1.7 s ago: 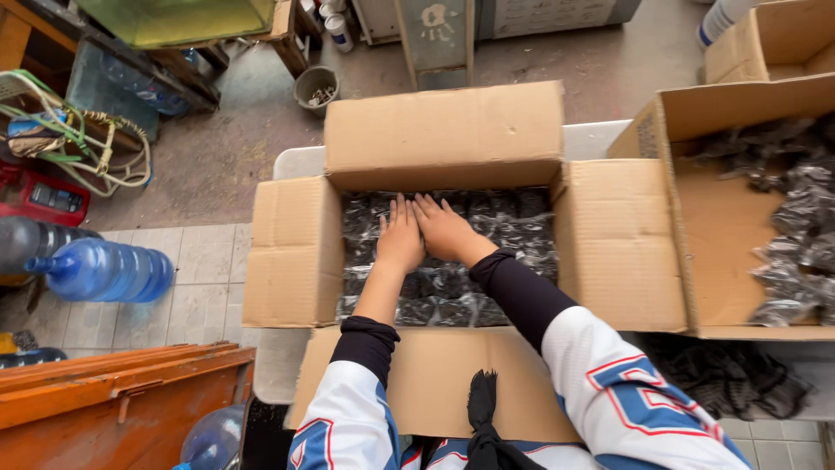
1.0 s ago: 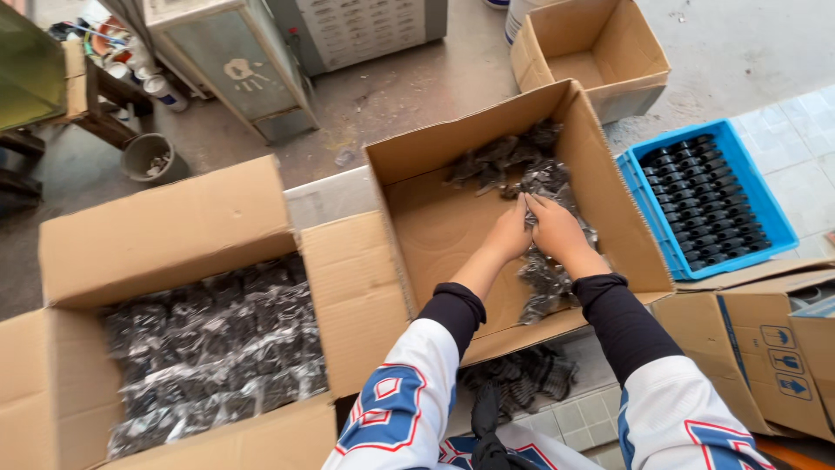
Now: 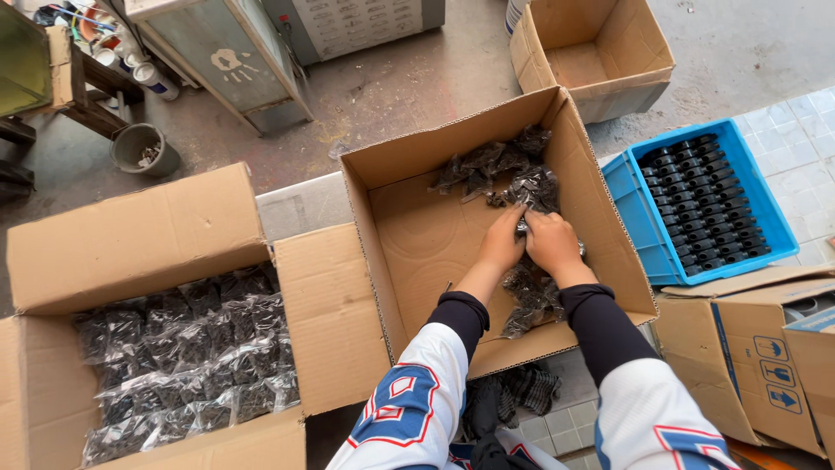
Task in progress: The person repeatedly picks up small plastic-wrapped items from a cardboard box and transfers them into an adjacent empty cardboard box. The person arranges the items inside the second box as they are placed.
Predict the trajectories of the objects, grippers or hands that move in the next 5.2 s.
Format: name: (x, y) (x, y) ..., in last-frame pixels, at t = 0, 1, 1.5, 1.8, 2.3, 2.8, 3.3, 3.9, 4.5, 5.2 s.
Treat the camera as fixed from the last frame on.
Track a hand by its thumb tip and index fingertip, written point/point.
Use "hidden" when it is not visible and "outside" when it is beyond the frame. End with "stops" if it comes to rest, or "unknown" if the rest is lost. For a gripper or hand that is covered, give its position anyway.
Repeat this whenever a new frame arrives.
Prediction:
plastic-wrapped packet of black parts: (523, 226) (129, 378) (74, 371) (77, 369) (77, 369) hidden hidden hidden hidden hidden
plastic-wrapped packet of black parts: hidden hidden hidden hidden hidden hidden hidden (532, 253) (523, 246) (192, 324)
left hand: (531, 239)/(535, 198) (197, 375)/(203, 351) (151, 374)/(131, 316) (152, 355)/(133, 313) (165, 353)/(146, 310) (171, 350)/(157, 308) (390, 260)/(385, 210) (544, 272)/(537, 247) (542, 272)/(528, 240) (209, 350)/(209, 314)
right hand: (527, 229)/(520, 212) (208, 347)/(214, 342) (166, 354)/(125, 329) (155, 348)/(115, 317) (170, 345)/(140, 316) (170, 350)/(148, 315) (402, 257)/(380, 218) (549, 262)/(529, 244) (521, 238)/(525, 244) (199, 349)/(196, 320)

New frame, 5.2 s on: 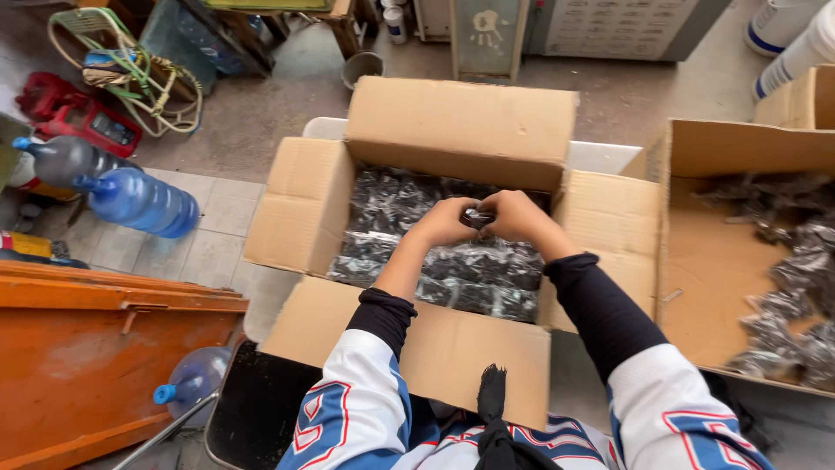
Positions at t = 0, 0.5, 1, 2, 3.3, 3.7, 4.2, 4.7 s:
plastic-wrapped packet of black parts: (478, 217) (426, 219) (429, 210) hidden hidden hidden hidden hidden
plastic-wrapped packet of black parts: hidden hidden hidden (789, 266) (819, 272) outside (640, 248) (364, 271)
left hand: (487, 243)/(493, 215) (419, 231)/(433, 198) (427, 225)/(432, 190) (481, 226)/(483, 185) (800, 299)/(786, 271) outside/(810, 269) (621, 279)/(623, 250) (360, 273)/(372, 263)
right hand: (473, 239)/(474, 215) (435, 234)/(418, 205) (430, 226)/(427, 188) (494, 228)/(482, 187) (798, 295)/(815, 272) (827, 286)/(821, 270) (627, 280)/(621, 240) (386, 272)/(364, 260)

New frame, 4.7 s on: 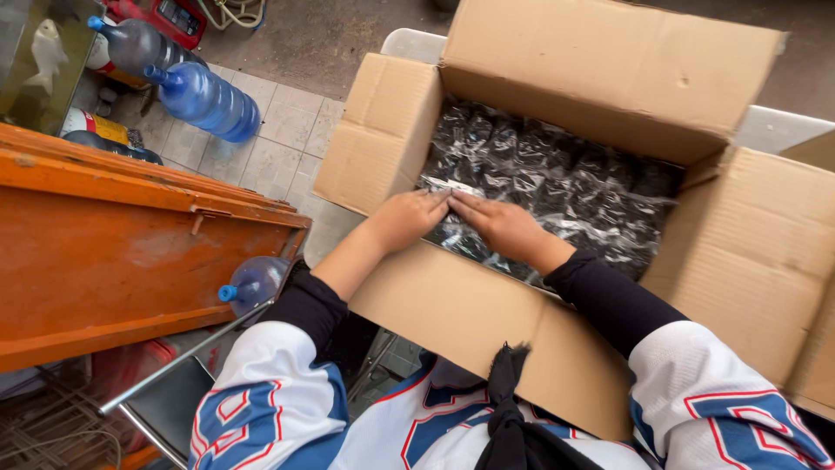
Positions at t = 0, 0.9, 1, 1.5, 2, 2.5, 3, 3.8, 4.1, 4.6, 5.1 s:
plastic-wrapped packet of black parts: (447, 219) (491, 241) (483, 244) (484, 253) (484, 253) hidden hidden hidden hidden hidden hidden
plastic-wrapped packet of black parts: hidden hidden hidden hidden hidden hidden hidden outside outside outside (654, 191)
left hand: (439, 219)/(454, 211) (479, 255)/(491, 252) (471, 256)/(482, 255) (448, 258)/(474, 269) (451, 260)/(474, 268) (475, 253)/(498, 258) (829, 338)/outside outside outside outside (665, 239)/(675, 192)
right hand: (471, 224)/(449, 207) (513, 262)/(492, 255) (500, 268)/(482, 260) (524, 285)/(490, 269) (532, 278)/(493, 266) (543, 269)/(508, 253) outside outside outside outside (655, 216)/(652, 193)

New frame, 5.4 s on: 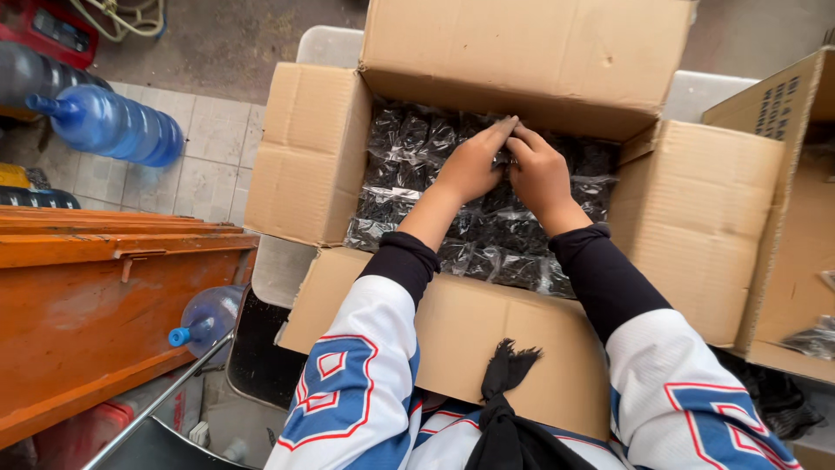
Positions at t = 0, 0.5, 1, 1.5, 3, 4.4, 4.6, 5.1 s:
plastic-wrapped packet of black parts: outside outside outside outside outside outside (739, 200) (522, 161)
left hand: (510, 169)/(527, 115) (495, 189)/(506, 141) (493, 165)/(513, 130) (495, 190)/(500, 148) (803, 255)/outside (815, 243)/(815, 222) (701, 205)/(702, 186) (505, 175)/(530, 144)
right hand: (512, 154)/(502, 138) (503, 185)/(498, 144) (504, 170)/(496, 156) (497, 187)/(504, 149) outside outside/(834, 250) (728, 210)/(724, 212) (523, 173)/(516, 144)

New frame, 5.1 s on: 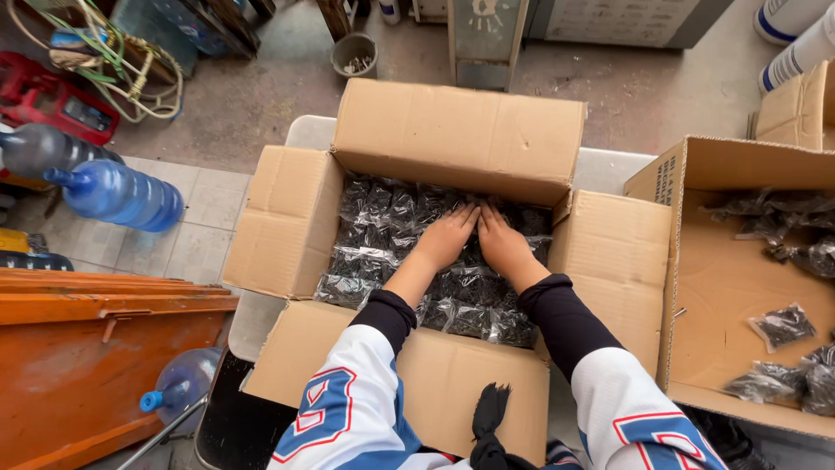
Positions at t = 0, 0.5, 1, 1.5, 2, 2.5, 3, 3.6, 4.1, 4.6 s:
left hand: (468, 237)/(487, 210) (469, 248)/(486, 213) (468, 211)/(458, 192) (465, 202)/(450, 193) (469, 208)/(458, 201) (465, 206)/(451, 191) (466, 241)/(470, 207) (487, 229)/(487, 220) (742, 270)/(749, 260) (780, 365)/(776, 333)
right hand: (482, 235)/(474, 210) (485, 248)/(479, 215) (479, 256)/(482, 220) (491, 211)/(512, 207) (500, 214)/(515, 211) (505, 217)/(519, 207) (470, 255)/(476, 221) (488, 254)/(491, 219) (736, 271)/(732, 250) (795, 325)/(808, 309)

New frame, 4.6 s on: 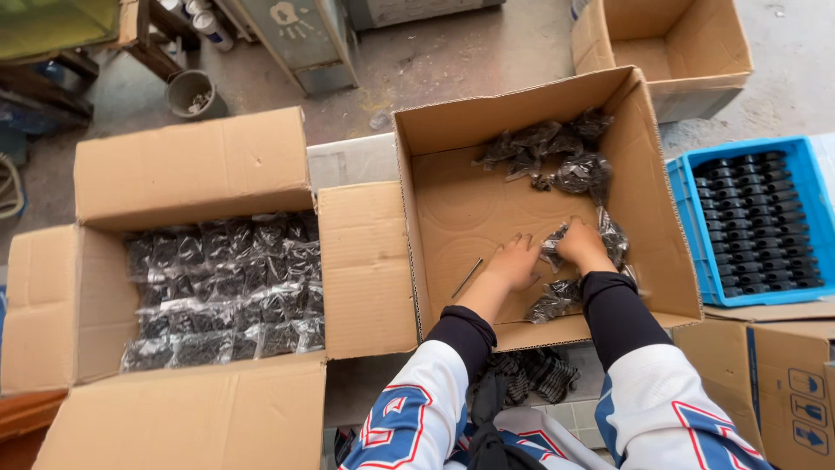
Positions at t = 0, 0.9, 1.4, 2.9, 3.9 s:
plastic-wrapped packet of black parts: (556, 244) (536, 250) (529, 249) (258, 251) (290, 253)
left hand: (546, 284)/(543, 255) (542, 285)/(534, 239) (544, 279)/(535, 249) (254, 239)/(260, 208) (290, 276)/(287, 234)
right hand: (559, 243)/(574, 224) (529, 270)/(538, 259) (526, 266)/(530, 257) (263, 241)/(252, 232) (317, 270)/(297, 231)

